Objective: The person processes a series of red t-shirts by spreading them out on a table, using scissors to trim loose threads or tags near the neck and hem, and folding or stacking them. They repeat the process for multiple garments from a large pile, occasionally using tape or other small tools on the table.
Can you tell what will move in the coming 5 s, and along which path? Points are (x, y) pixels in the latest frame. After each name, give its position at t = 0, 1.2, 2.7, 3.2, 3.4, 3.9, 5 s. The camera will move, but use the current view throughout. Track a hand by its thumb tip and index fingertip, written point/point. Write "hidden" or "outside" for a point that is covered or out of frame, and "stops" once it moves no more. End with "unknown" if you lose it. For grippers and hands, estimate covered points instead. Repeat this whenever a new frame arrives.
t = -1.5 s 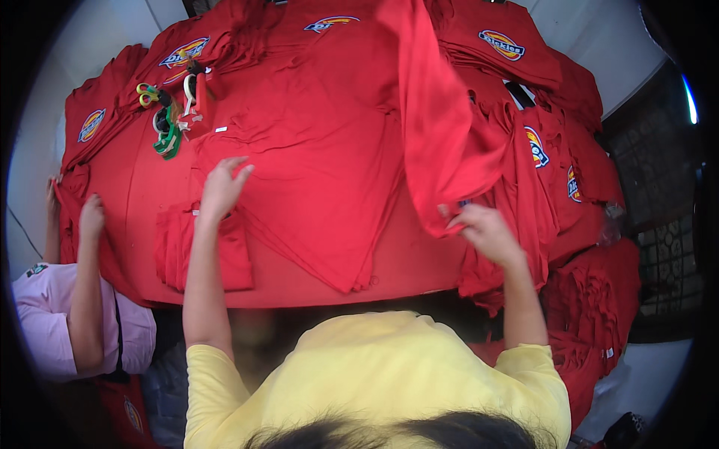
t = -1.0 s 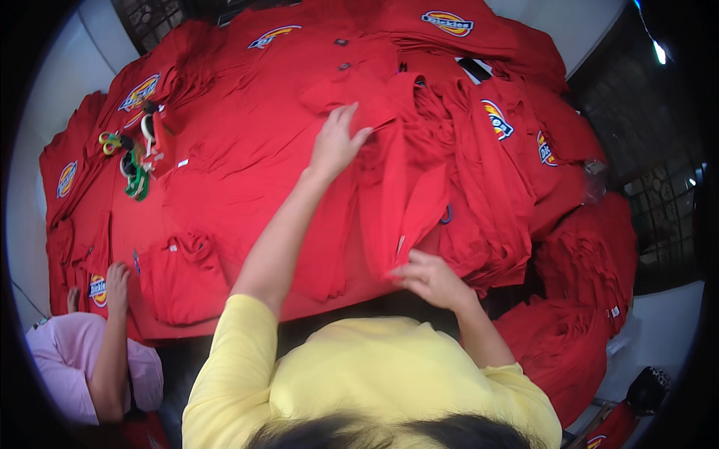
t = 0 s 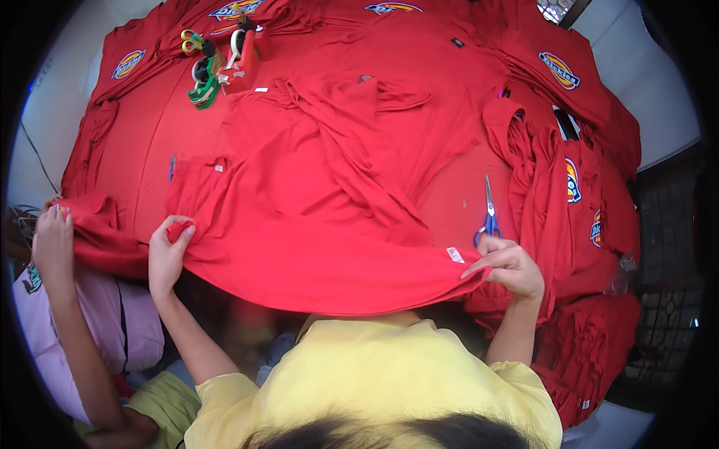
red t-shirt: (320, 224) (302, 158) (361, 147) (371, 163) (369, 159) (369, 150) (341, 159)
left hand: (191, 230)/(189, 224) (146, 80)/(165, 53) (392, 101)/(406, 92) (372, 110)/(376, 103) (364, 104)/(369, 95) (370, 64)/(379, 69) (300, 122)/(310, 99)
right hand: (484, 280)/(468, 271) (601, 102)/(567, 66) (409, 222)/(415, 206) (424, 228)/(432, 220) (444, 228)/(454, 224) (477, 234)/(487, 226) (430, 234)/(429, 227)

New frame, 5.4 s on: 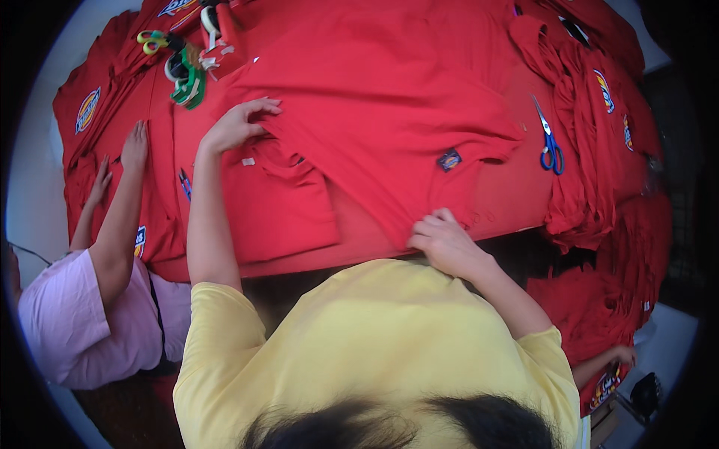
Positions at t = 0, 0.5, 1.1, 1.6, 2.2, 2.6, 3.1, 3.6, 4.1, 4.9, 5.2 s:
red t-shirt: (376, 123) (376, 107) (374, 107) (382, 104) (363, 129) (369, 127) (393, 136) (399, 153) (431, 161) (462, 16) (405, 114)
left hand: (261, 135)/(279, 113) (273, 116)/(272, 121) (277, 107)/(275, 115) (261, 112)/(265, 106) (253, 163)/(246, 148) (247, 172)/(246, 150) (243, 207)/(248, 187) (282, 230)/(292, 214) (182, 248)/(186, 236) (150, 122)/(143, 103) (270, 201)/(257, 185)
right hand: (422, 246)/(412, 244) (474, 166)/(472, 168) (481, 148)/(477, 152) (472, 167)/(470, 160) (418, 257)/(408, 252) (432, 240)/(425, 233) (581, 192)/(574, 171) (540, 148)/(547, 136) (587, 144)/(584, 144) (634, 91)/(631, 74) (532, 174)/(529, 161)

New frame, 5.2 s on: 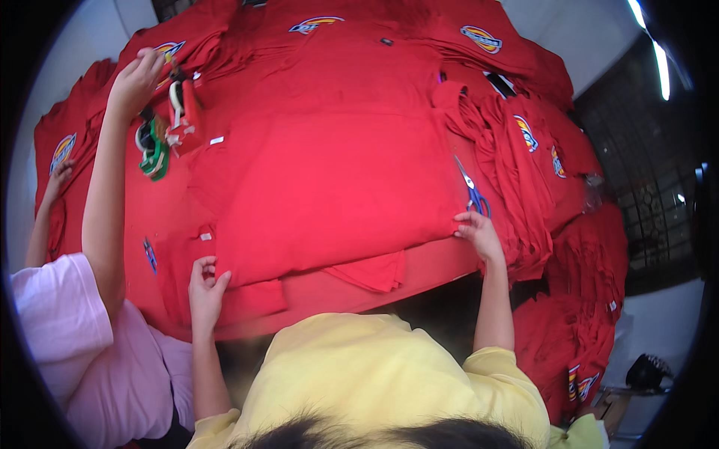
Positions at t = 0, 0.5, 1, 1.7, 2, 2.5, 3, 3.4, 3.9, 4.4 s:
red t-shirt: (337, 191) (331, 190) (328, 196) (340, 249) (334, 239) (370, 250) (359, 155) (353, 60) (408, 91) (424, 155)
left hand: (224, 274)/(212, 259) (235, 264)/(227, 256) (196, 222)/(198, 214) (213, 318)/(216, 307) (230, 277)/(218, 277) (264, 323)/(256, 316) (155, 107)/(155, 70) (147, 24)/(153, 16) (130, 80)/(139, 59) (390, 122)/(406, 126)
right hand: (460, 225)/(456, 215) (452, 217)/(454, 212) (462, 207)/(454, 199) (488, 252)/(479, 256) (451, 221)/(460, 221) (524, 234)/(521, 239) (555, 89)/(549, 88) (544, 31)/(540, 32) (541, 25)/(534, 3) (480, 74)/(470, 68)

